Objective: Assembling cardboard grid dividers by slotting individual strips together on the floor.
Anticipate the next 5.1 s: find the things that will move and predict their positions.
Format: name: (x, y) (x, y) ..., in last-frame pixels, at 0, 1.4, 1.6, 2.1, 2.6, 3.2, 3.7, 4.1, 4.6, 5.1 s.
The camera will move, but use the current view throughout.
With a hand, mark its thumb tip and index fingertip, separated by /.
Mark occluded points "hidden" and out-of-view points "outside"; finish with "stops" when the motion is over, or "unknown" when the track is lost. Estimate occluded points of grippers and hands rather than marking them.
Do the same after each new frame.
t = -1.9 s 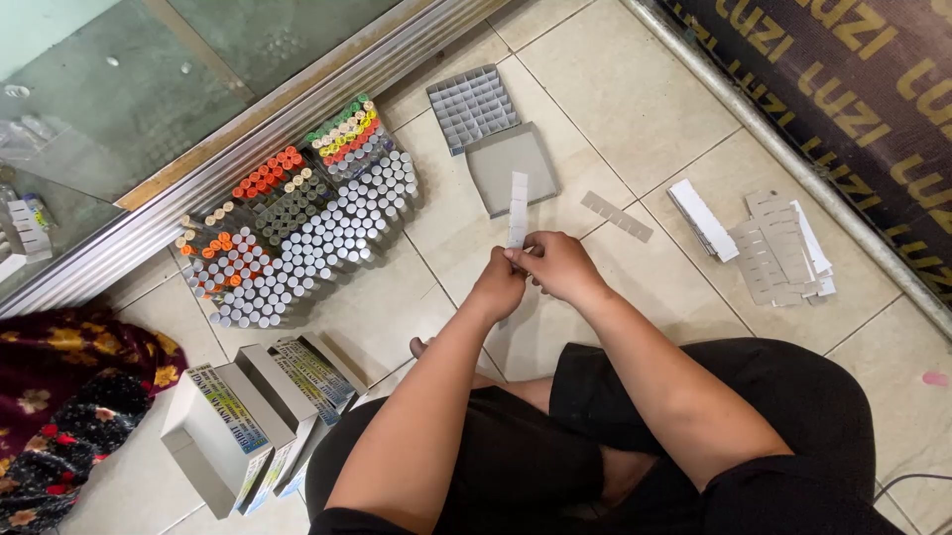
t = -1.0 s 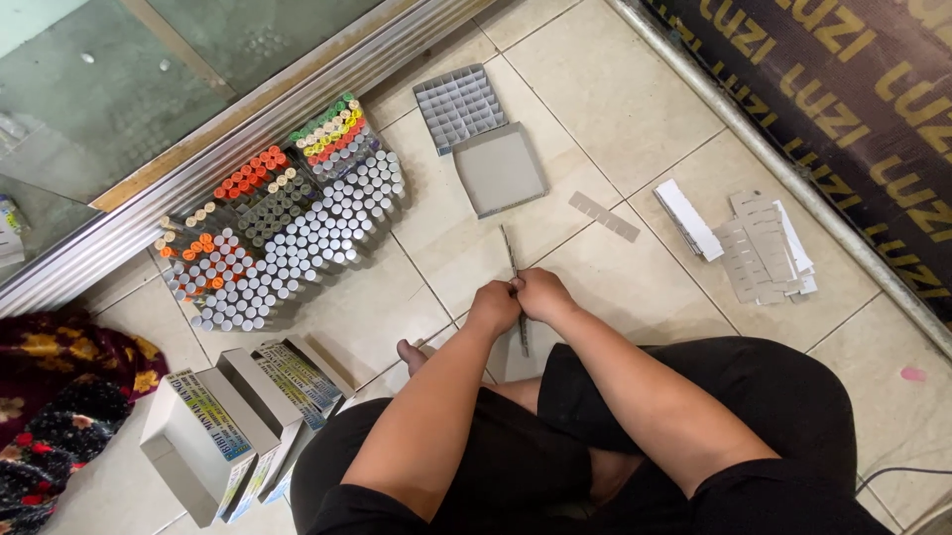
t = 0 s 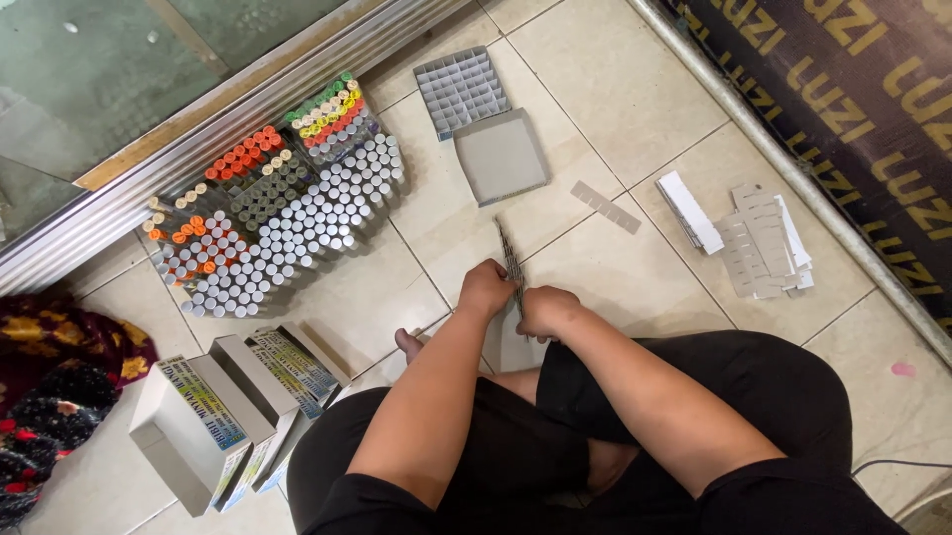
cardboard divider grid: (513, 272) (514, 260) (513, 256) (513, 251) (514, 251) (516, 251) (515, 251) (513, 252) (516, 253) (521, 256)
slotted cardboard strip: (605, 207) (605, 207) (605, 207) (605, 207) (605, 207) (605, 207) (602, 204) (603, 211) (598, 225) (539, 233)
left hand: (516, 283)/(503, 277) (488, 284)/(480, 266) (487, 285)/(475, 261) (491, 287)/(475, 260) (503, 272)/(505, 249) (507, 276)/(503, 261) (506, 275)/(495, 258) (500, 274)/(496, 258) (503, 261)/(497, 251) (504, 241)/(501, 235)
right hand: (522, 331)/(535, 338) (549, 308)/(553, 313) (551, 299)/(555, 307) (549, 285)/(557, 297) (541, 282)/(547, 280) (535, 266)/(539, 257) (612, 222)/(626, 212) (603, 236)/(623, 226) (596, 229)/(593, 213) (569, 241)/(562, 231)

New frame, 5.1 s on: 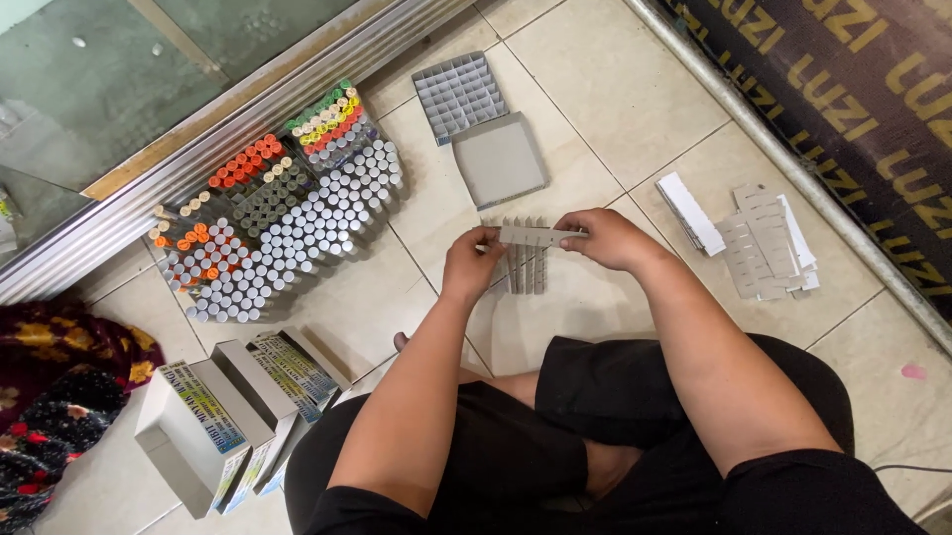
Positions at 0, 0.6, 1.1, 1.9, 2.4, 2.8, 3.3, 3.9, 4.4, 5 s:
slotted cardboard strip: (535, 236) (510, 229) stops
left hand: (502, 244)/(499, 238) (489, 263)/(474, 256) (488, 264)/(475, 259) (501, 274)/(486, 268) (501, 273)/(489, 267) (513, 274)/(500, 272) (508, 272)/(502, 264) (516, 275)/(507, 276) (528, 277)/(520, 273) (524, 276)/(516, 273)
right hand: (566, 243)/(559, 233) (532, 234)/(527, 229) (528, 235)/(524, 233) (530, 239)/(525, 232) (536, 239)/(530, 233) (535, 238)/(531, 233) (533, 239)/(530, 234) (536, 239)/(531, 232) (546, 233)/(542, 230) (550, 240)/(543, 236)

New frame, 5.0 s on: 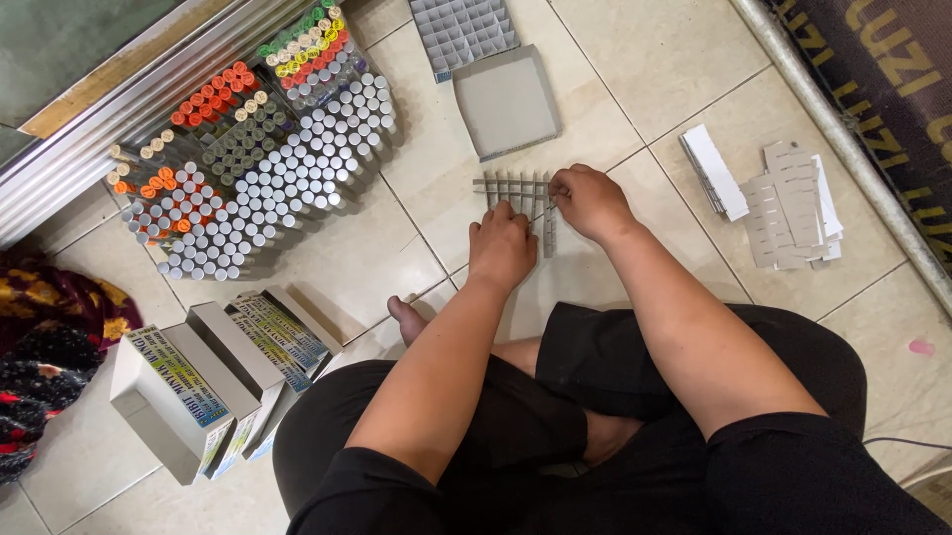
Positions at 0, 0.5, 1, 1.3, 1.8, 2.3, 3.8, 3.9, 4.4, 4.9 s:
slotted cardboard strip: hidden (716, 170) (718, 167) (719, 164) (734, 152) (584, 182) (518, 205) stops
left hand: (531, 238)/(522, 234) (499, 215)/(491, 213) (496, 220)/(483, 219) (497, 219)/(486, 219) (493, 213)/(484, 213) (489, 210)/(481, 209) (500, 244)/(485, 238) (500, 246)/(484, 239) (502, 233)/(492, 229) (494, 233)/(488, 228)
right hand: (562, 199)/(555, 194) (561, 198)/(555, 195) (681, 160)/(682, 155) (705, 185)/(731, 170) (717, 166)/(743, 154) (591, 186)/(586, 186) (529, 206)/(519, 199) stops

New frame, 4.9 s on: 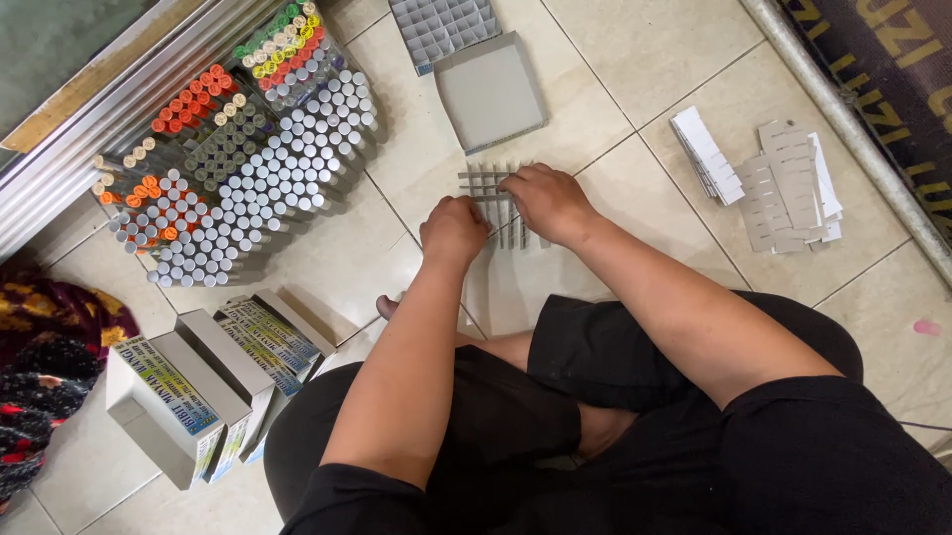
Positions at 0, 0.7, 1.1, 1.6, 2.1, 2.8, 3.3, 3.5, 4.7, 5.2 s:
left hand: (481, 227)/(476, 221) (498, 227)/(493, 227) (498, 225)/(493, 226) (507, 230)/(499, 228) (504, 229)/(497, 226) (520, 234)/(512, 230) (518, 234)/(511, 229) (525, 230)/(515, 222) (535, 237)/(526, 239) (534, 237)/(526, 238)
right hand: (517, 197)/(505, 190) (517, 201)/(507, 192) (517, 202)/(507, 191) (528, 198)/(518, 187) (526, 200)/(519, 193) (537, 198)/(529, 191) (538, 201)/(526, 191) (556, 194)/(543, 182) (552, 194)/(550, 189) (553, 196)/(551, 191)

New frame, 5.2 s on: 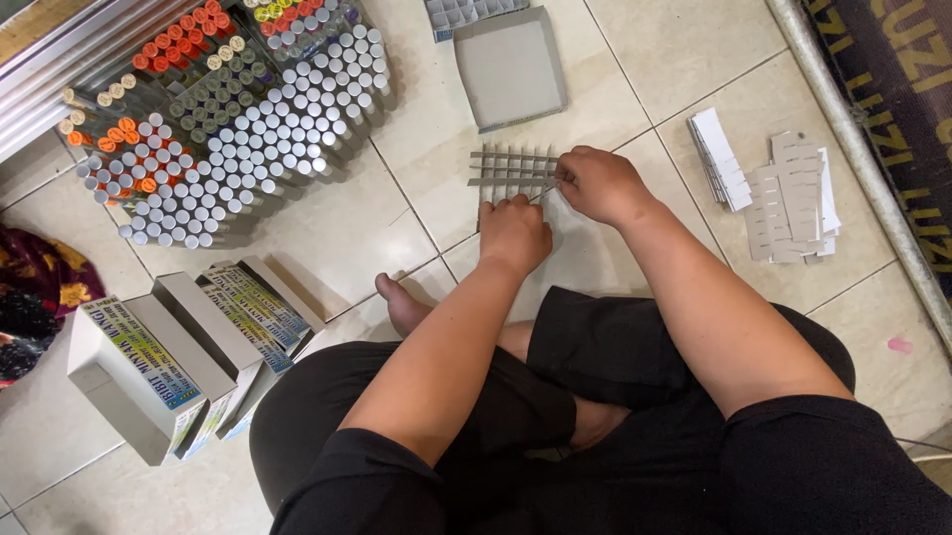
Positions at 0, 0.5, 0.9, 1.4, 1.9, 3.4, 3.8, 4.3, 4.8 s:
left hand: (542, 226)/(533, 226) (543, 225)/(533, 223) (545, 224)/(533, 222) (546, 226)/(534, 224) (547, 225)/(535, 221) (476, 198)/(460, 195) (477, 199)/(461, 196) (476, 196)/(459, 198) (477, 189)/(463, 194)
right hand: (566, 186)/(564, 180) (565, 188)/(560, 182) (560, 186)/(555, 180) (558, 187)/(555, 180) (558, 189)/(555, 183) (555, 189)/(553, 185) (554, 187)/(551, 185) (741, 161)/(739, 151) (700, 172)/(736, 151)

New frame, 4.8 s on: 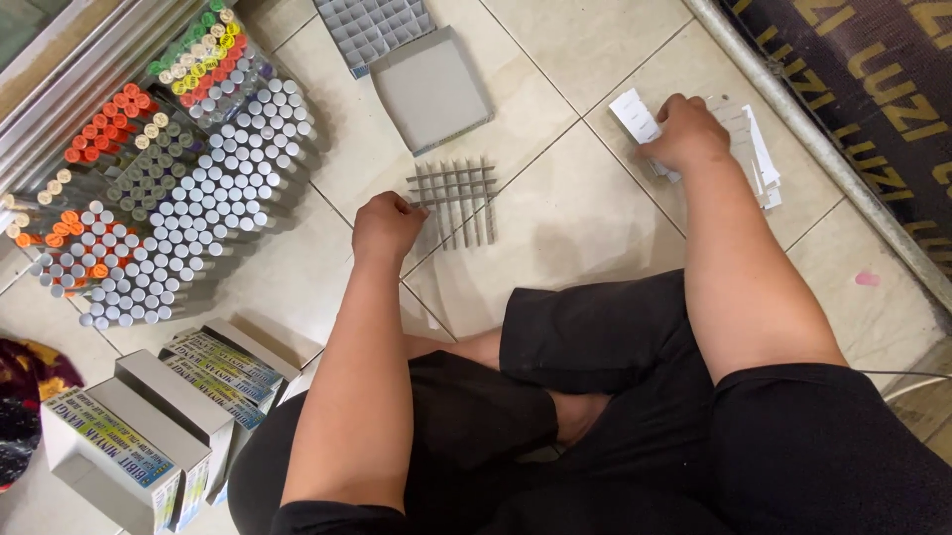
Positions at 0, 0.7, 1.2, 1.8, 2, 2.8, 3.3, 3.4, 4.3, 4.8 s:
slotted cardboard strip: (649, 131) (604, 131) (477, 190) (443, 205) stops
left hand: (421, 212)/(409, 219) (422, 212)/(409, 217) (435, 237)/(414, 231) (442, 248)/(413, 239) stops
right hand: (633, 153)/(663, 126) (605, 130)/(606, 117) (509, 184)/(496, 176) (461, 205)/(456, 198) stops

